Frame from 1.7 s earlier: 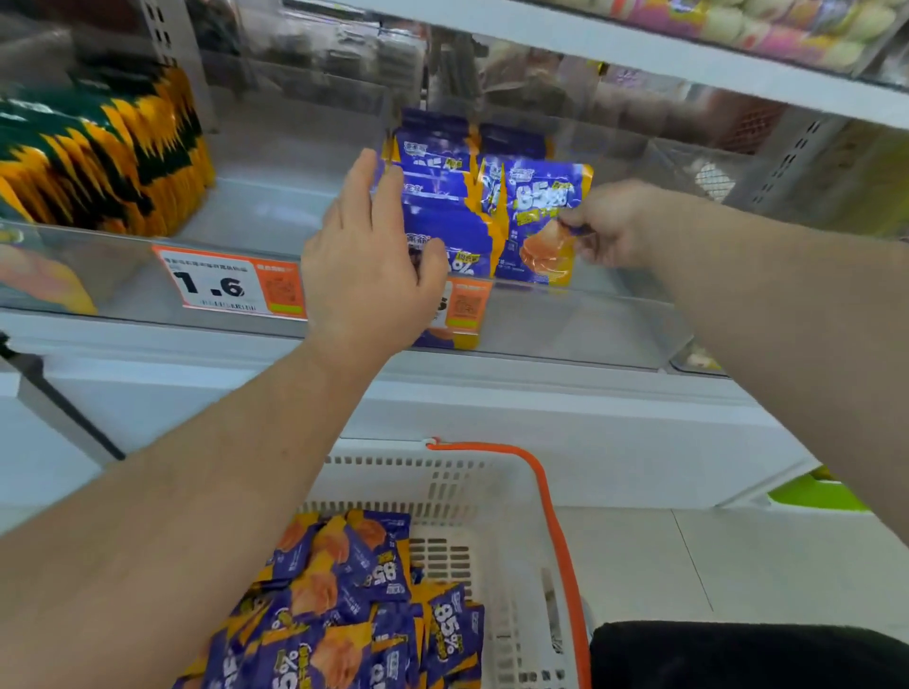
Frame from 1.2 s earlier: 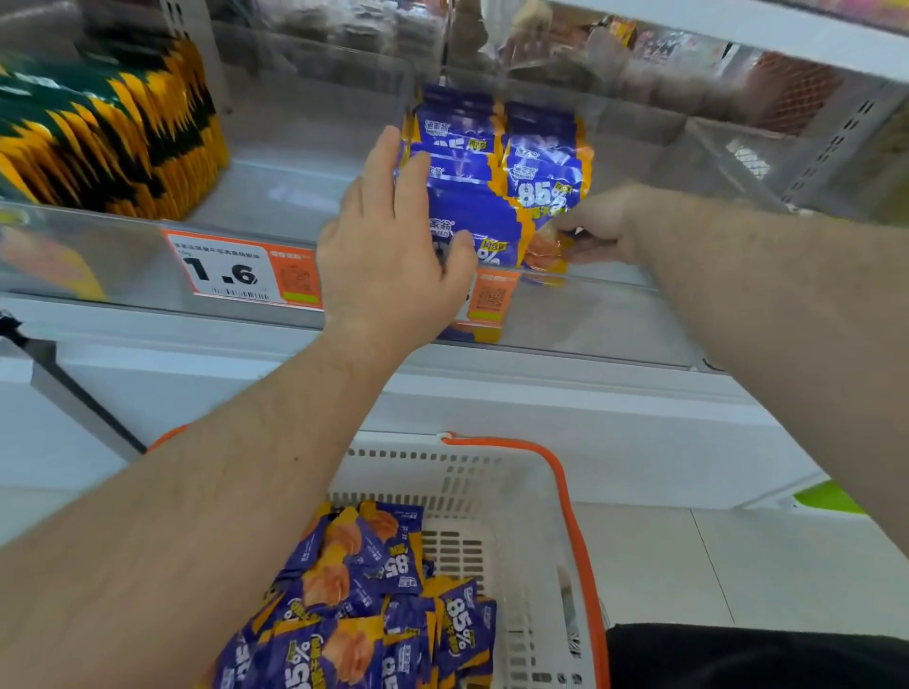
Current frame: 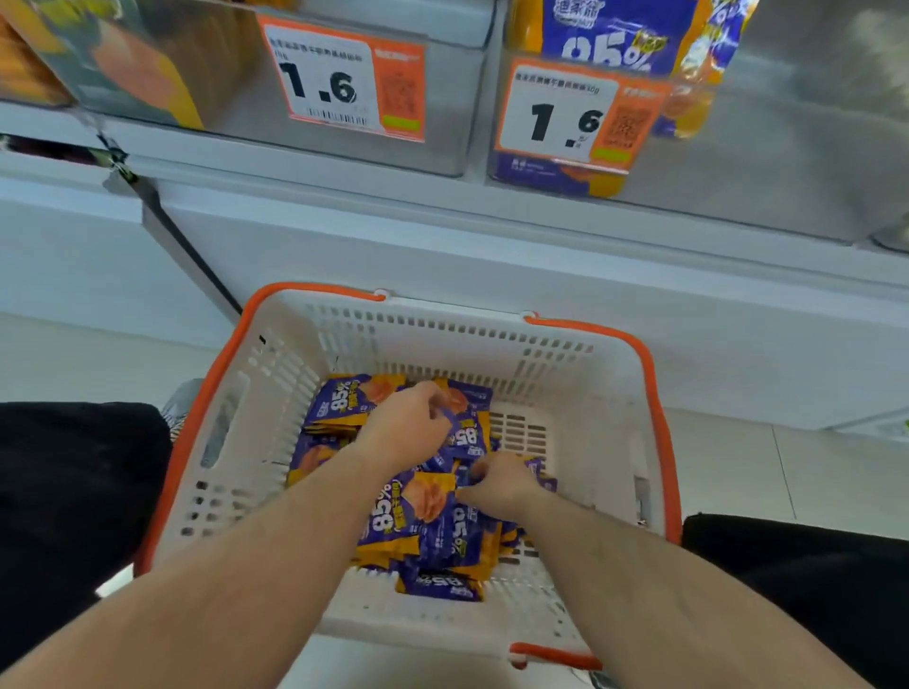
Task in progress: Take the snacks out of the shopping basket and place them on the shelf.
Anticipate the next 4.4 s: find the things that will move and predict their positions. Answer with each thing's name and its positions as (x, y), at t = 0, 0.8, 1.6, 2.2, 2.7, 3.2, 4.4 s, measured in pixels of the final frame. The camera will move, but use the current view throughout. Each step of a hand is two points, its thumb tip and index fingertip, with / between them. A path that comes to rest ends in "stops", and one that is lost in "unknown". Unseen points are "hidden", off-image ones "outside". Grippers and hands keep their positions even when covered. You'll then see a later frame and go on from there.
purple and yellow snack packet: (457, 528) (487, 419) (581, 313) outside (687, 53) (687, 138) (687, 138)
left hand: (442, 409)/(447, 397) (447, 384)/(446, 407) (544, 205)/(550, 181) (557, 105)/outside (548, 93)/outside (561, 157)/(535, 8) (455, 414)/(466, 404)
right hand: (460, 493)/(481, 492) (494, 400)/(479, 404) (621, 289)/(611, 288) outside (710, 50)/(726, 42) outside (484, 488)/(486, 476)

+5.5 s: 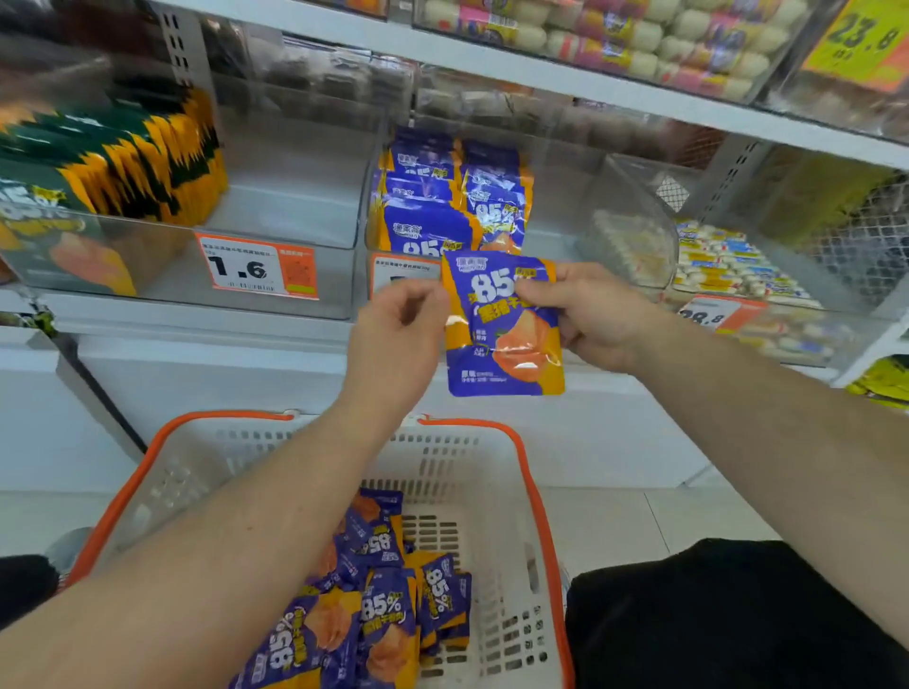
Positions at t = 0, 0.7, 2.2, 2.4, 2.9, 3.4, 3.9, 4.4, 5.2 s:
purple and yellow snack packet: (501, 324) (528, 300) (499, 226) (503, 231) (499, 243) stops
purple and yellow snack packet: (438, 591) (438, 591) (438, 591) (438, 591) (438, 591) (438, 591) (420, 611) (433, 560) (420, 457)
left hand: (443, 286)/(450, 292) (422, 272)/(384, 200) (415, 281)/(381, 206) (419, 279)/(379, 195) (408, 386)/(398, 318) (353, 508)/(362, 482) (357, 515)/(369, 496) (361, 520)/(367, 499) (389, 439)/(397, 429)
right hand: (512, 294)/(501, 291) (523, 260)/(530, 269) (485, 245)/(510, 236) (501, 250)/(518, 241) (492, 233)/(491, 235) (400, 540)/(406, 546) (404, 601)/(407, 587) (434, 512)/(429, 511) (429, 408)/(433, 417)

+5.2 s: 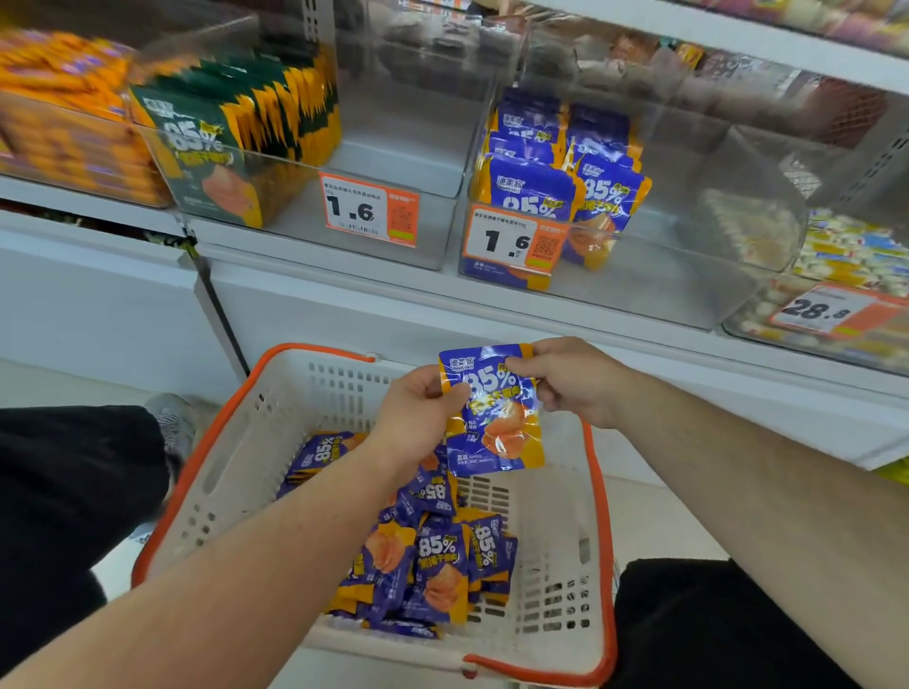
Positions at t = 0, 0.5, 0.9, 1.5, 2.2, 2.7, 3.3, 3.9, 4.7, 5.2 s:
purple and yellow snack packet: (491, 408) (482, 397) (520, 328) (671, 162) (605, 216) stops
purple and yellow snack packet: (440, 567) (440, 567) (440, 567) (440, 567) (440, 567) (440, 567) (440, 567) (472, 549) (581, 279) (665, 173)
left hand: (465, 386)/(473, 378) (459, 370)/(468, 365) (494, 294)/(500, 292) (522, 208)/(478, 140) (523, 195)/(473, 124) (504, 324)/(501, 287) (424, 439)/(430, 426) (425, 437)/(432, 425) (551, 342)/(550, 318) (494, 252)/(459, 150)
right hand: (506, 364)/(508, 373) (495, 375)/(504, 375) (530, 306)/(519, 303) (684, 158)/(706, 158) (610, 215)/(636, 225) (573, 239)/(577, 248) (459, 536)/(467, 538) (477, 511)/(476, 511) (629, 257)/(633, 264) (710, 165)/(703, 160)

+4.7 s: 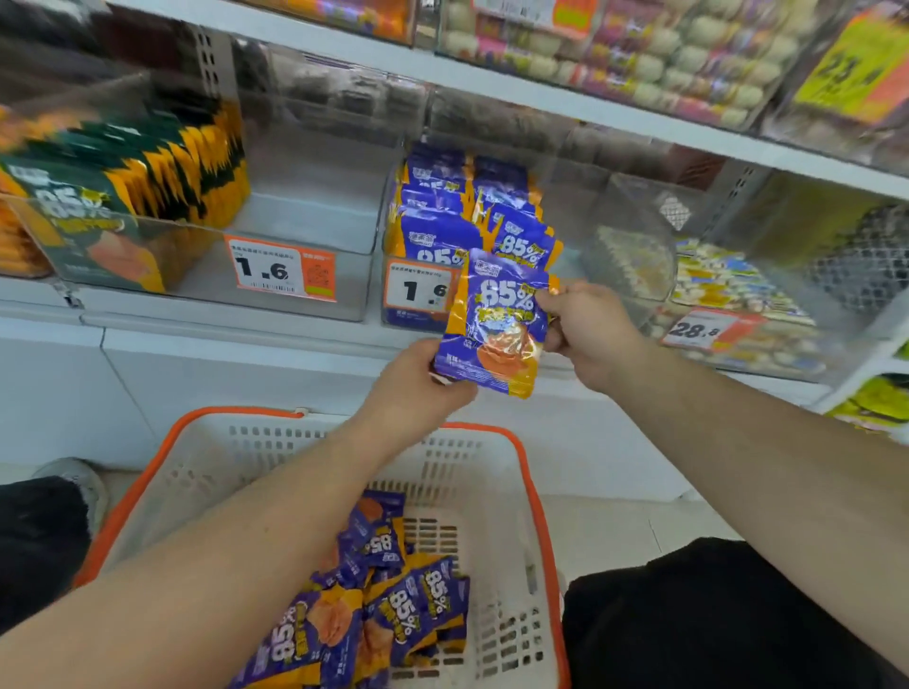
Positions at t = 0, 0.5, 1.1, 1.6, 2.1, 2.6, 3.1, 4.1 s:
purple and yellow snack packet: (497, 322) (560, 222) (509, 275) (514, 282) (514, 282) (514, 282) (514, 282) hidden
purple and yellow snack packet: (398, 618) (398, 618) (398, 618) (398, 618) (392, 608) (421, 588) (437, 497) (539, 281)
left hand: (476, 385)/(472, 363) (415, 301)/(370, 208) (415, 300)/(374, 208) (397, 473)/(395, 428) (370, 515)/(376, 493) (369, 528)/(373, 508) (409, 492)/(409, 480) (454, 300)/(424, 247)
right hand: (537, 298)/(542, 305) (595, 214)/(589, 210) (536, 266)/(543, 271) (427, 402)/(428, 401) (410, 597)/(418, 588) (434, 567)/(439, 575) (444, 464)/(441, 454) (577, 267)/(577, 264)

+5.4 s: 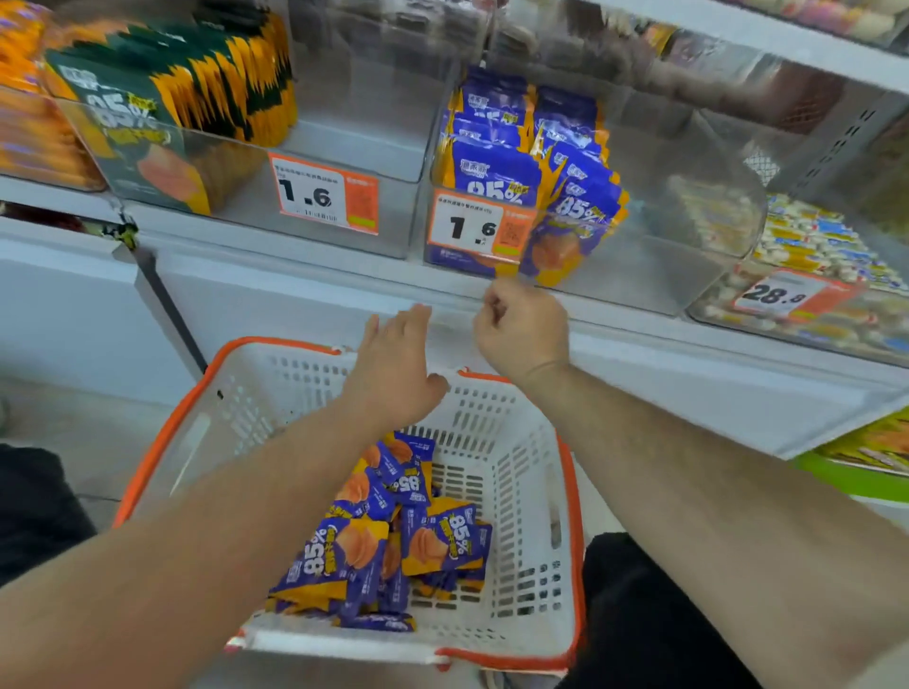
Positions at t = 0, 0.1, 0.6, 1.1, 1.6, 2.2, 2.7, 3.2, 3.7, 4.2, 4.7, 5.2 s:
purple and yellow snack packet: (440, 538) (440, 538) (437, 536) (440, 518) (453, 437) (542, 241) (624, 156) (580, 221) (570, 233) stops
purple and yellow snack packet: (337, 550) (337, 550) (337, 550) (337, 550) (337, 550) (337, 550) (337, 550) (337, 550) (337, 550) (337, 550) (372, 525) (422, 458)
left hand: (437, 374)/(422, 302) (422, 418)/(421, 369) (400, 467)/(407, 450) (397, 486)/(404, 471) (438, 442)/(432, 422) (510, 254)/(509, 237) (427, 256)/(401, 164) (438, 251)/(402, 153) (411, 416)/(412, 377) (360, 477)/(362, 462) (349, 478)/(343, 467) (391, 454)/(383, 465)
right hand: (489, 305)/(488, 309) (474, 363)/(471, 369) (461, 534)/(455, 539) (463, 508)/(462, 510) (465, 414)/(460, 394) (570, 223)/(572, 214) (669, 140)/(672, 132) (622, 208)/(635, 211) (459, 373)/(454, 378) (380, 523)/(395, 535) (421, 514)/(424, 513) (457, 459)/(451, 436)

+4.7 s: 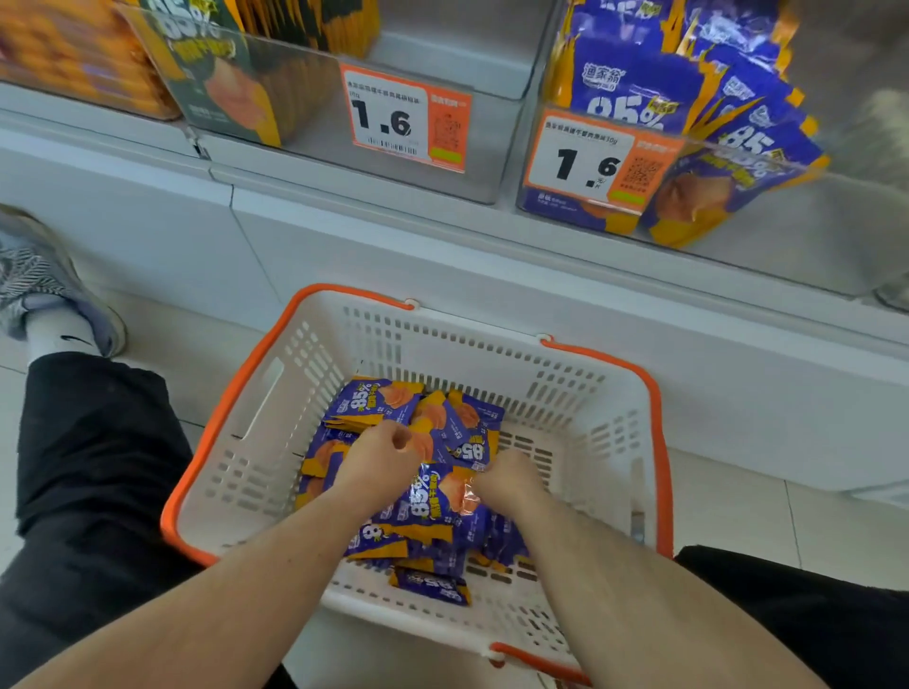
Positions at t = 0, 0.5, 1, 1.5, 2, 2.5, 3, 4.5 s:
purple and yellow snack packet: (435, 494) (492, 438) (572, 326) (896, 52) (747, 140) (718, 122) (729, 163) (729, 163)
purple and yellow snack packet: hidden (479, 528) (479, 528) (479, 528) (479, 528) (479, 528) (479, 528) (566, 316)
left hand: (414, 442)/(409, 428) (459, 425)/(450, 434) (550, 290)/(551, 258) (557, 200)/(526, 52) (543, 200)/(526, 59) (554, 249)/(523, 112) (440, 441)/(447, 425) (518, 366)/(521, 374)
right hand: (486, 487)/(489, 487) (533, 442)/(528, 417) (596, 284)/(599, 291) outside (850, 90)/(833, 100) (725, 119)/(739, 86) (494, 476)/(496, 479) (580, 278)/(587, 277)

